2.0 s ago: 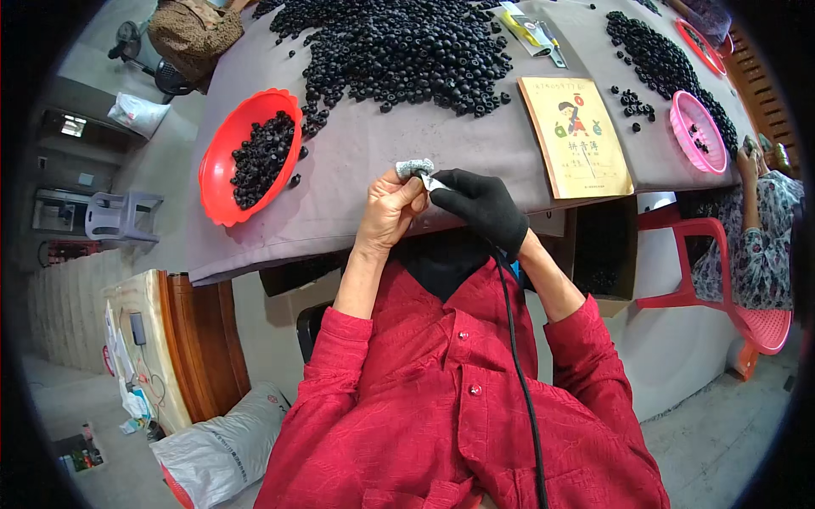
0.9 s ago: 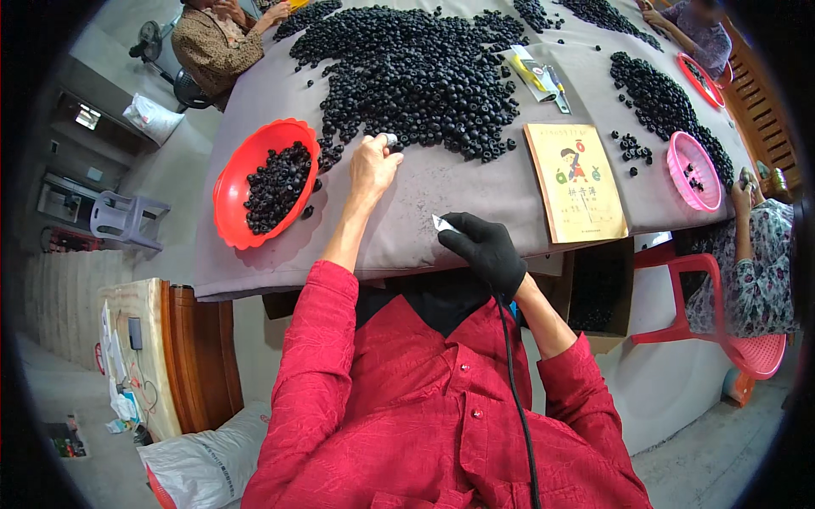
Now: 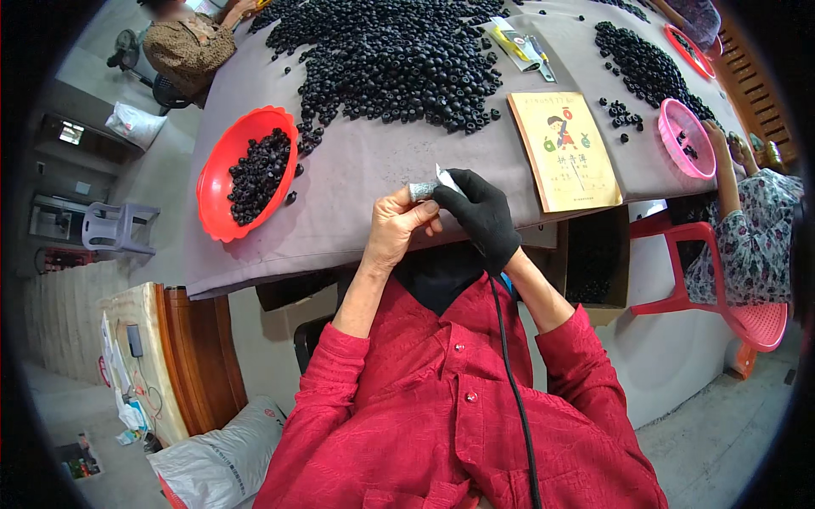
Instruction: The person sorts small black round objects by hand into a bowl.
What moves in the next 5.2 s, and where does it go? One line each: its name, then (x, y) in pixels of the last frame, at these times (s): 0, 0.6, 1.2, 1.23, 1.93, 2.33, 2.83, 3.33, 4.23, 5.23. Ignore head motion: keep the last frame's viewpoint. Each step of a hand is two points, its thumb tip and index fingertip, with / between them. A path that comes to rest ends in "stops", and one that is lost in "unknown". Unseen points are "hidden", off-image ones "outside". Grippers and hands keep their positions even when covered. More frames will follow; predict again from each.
small blade with white wrapping: (447, 179) (448, 177) (425, 199) (426, 199) (424, 199) (424, 199) (423, 200) (424, 204) (422, 201) (430, 196)
small black round piece: (401, 161) (416, 188) stops
left hand: (432, 203)/(439, 197) (416, 192)/(418, 184) (411, 193)/(416, 183) (412, 192)/(417, 183) (413, 193)/(419, 181) (414, 194)/(420, 183) (414, 198)/(421, 188) (413, 195)/(420, 184) (413, 198)/(420, 187) (416, 199)/(424, 192)
right hand: (442, 194)/(441, 182) (447, 189)/(445, 177) (432, 210)/(428, 193) stops

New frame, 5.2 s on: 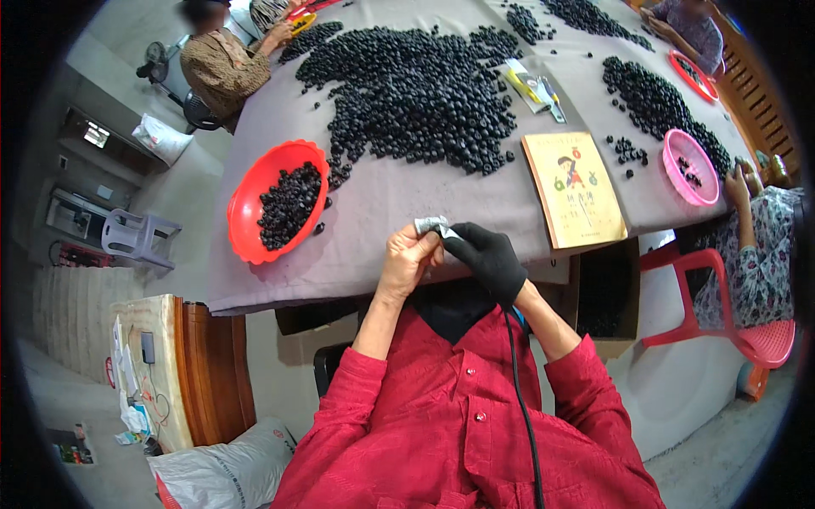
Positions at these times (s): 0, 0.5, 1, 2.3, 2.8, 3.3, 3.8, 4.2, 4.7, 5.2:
small blade with white wrapping: (448, 233) (449, 231) (448, 235) (466, 214) (461, 221) (462, 222) (441, 238) stops
small black round piece: (436, 230) (379, 215) hidden hidden hidden hidden hidden hidden hidden hidden
small black round piece: hidden hidden hidden (433, 204) (431, 215) (430, 226) stops
left hand: (435, 235)/(443, 229) (381, 216)/(383, 206) (287, 187)/(275, 173) (432, 205)/(436, 200) (447, 240)/(449, 240) (431, 232)/(436, 225) stops
right hand: (452, 243)/(447, 234) (451, 242)/(451, 230) (450, 246)/(450, 231) (462, 227)/(461, 217) (456, 235)/(458, 217) (456, 234)/(456, 217) (446, 249)/(443, 233) stops

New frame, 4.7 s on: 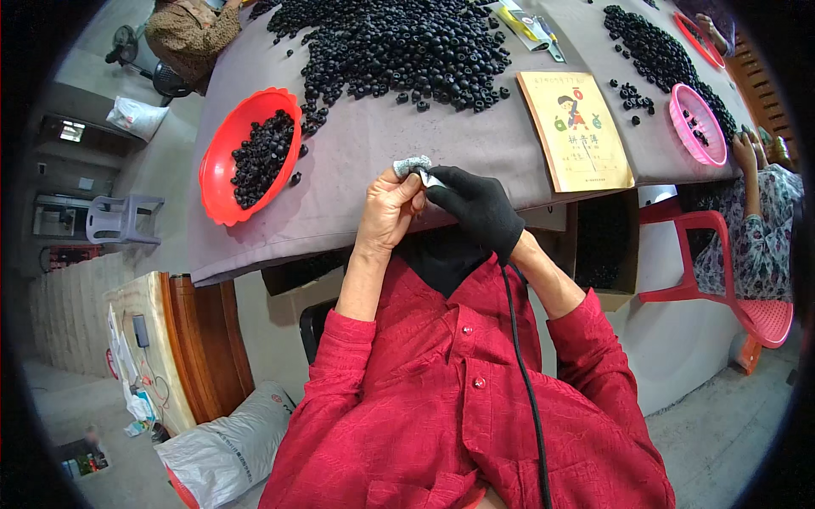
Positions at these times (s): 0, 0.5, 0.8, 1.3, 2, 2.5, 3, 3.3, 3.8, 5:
small blade with white wrapping: (430, 179) (430, 181) (429, 180) (429, 186) (437, 178) (435, 179) (433, 180) (434, 178) (455, 159) (433, 177)
small black round piece: (423, 106) (423, 106) (423, 106) (423, 106) (423, 106) (423, 106) (422, 106) (425, 99) (437, 160) (421, 166)
left hand: (416, 174)/(423, 164) (416, 176)/(424, 167) (418, 178)/(425, 169) (414, 177)/(423, 166) (408, 178)/(416, 173) (265, 146)/(262, 146) (423, 116)/(419, 103) (432, 106)/(422, 99) (427, 156)/(437, 158) (419, 168)/(426, 161)
right hand: (437, 192)/(430, 175) (436, 192)/(429, 176) (436, 189)/(429, 177) (436, 195)/(428, 181) (441, 190)/(435, 177) (439, 191)/(435, 177) (439, 192)/(435, 179) (440, 192)/(436, 177) (453, 170)/(450, 156) (439, 191)/(434, 172)

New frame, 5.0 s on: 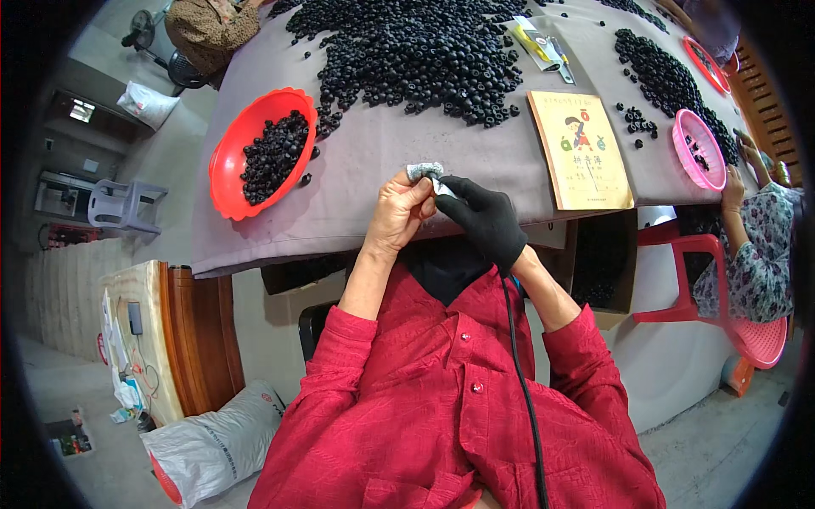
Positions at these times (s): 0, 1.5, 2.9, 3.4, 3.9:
small black round piece: (430, 177) (431, 179) (430, 180) (385, 172) hidden
left hand: (428, 179)/(435, 172) (429, 180)/(438, 178) (426, 183)/(437, 179) (383, 176)/(385, 162) (347, 135)/(340, 131)

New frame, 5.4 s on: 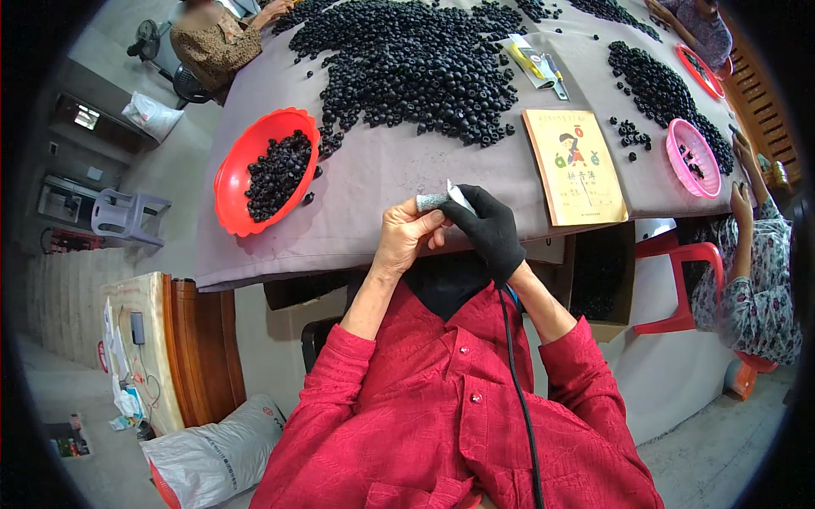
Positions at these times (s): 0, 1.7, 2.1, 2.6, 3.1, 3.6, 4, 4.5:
small blade with white wrapping: (457, 196) (436, 210) stops
left hand: (441, 213)/(447, 208) (425, 204)/(433, 197) (427, 205)/(435, 199) (422, 205)/(431, 196) (421, 206)/(431, 198) (423, 205)/(433, 197) (423, 206)/(432, 202) (290, 180)/(282, 172)
right hand: (451, 206)/(451, 195) (443, 220)/(437, 206) (442, 218)/(436, 208) (443, 222)/(435, 211) (442, 222)/(436, 210) stops

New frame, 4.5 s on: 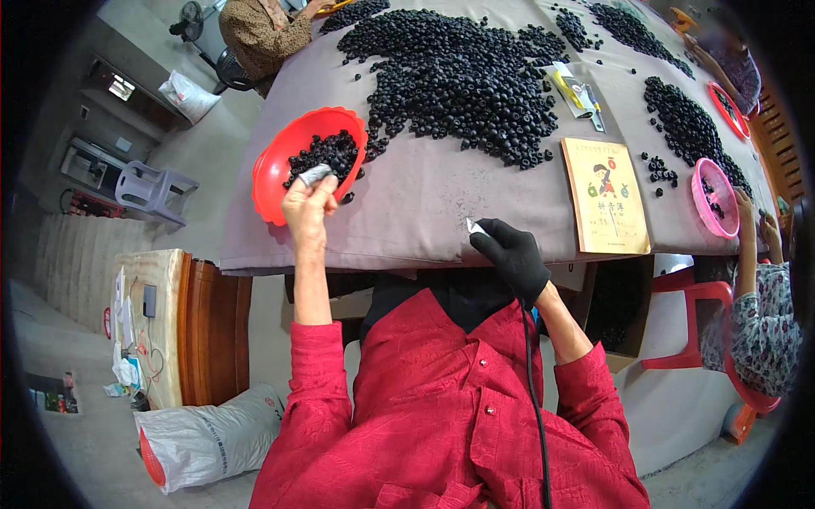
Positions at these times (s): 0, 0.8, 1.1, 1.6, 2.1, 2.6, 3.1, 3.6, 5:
small blade with white wrapping: (474, 227) (474, 227) (473, 228) (487, 215) (482, 224) (478, 225) stops
small black round piece: hidden hidden (464, 143) (475, 206) (467, 210) (464, 211) stops
left hand: (335, 176)/(328, 167) (469, 154)/(460, 140) (467, 151)/(460, 140) (473, 211)/(479, 201) (465, 213)/(470, 205) (460, 214)/(467, 203) (462, 216)/(470, 206) stops
right hand: (478, 238)/(479, 226) (478, 240)/(477, 226) (477, 240)/(476, 226) (489, 224)/(482, 219) (482, 231)/(479, 221) stops

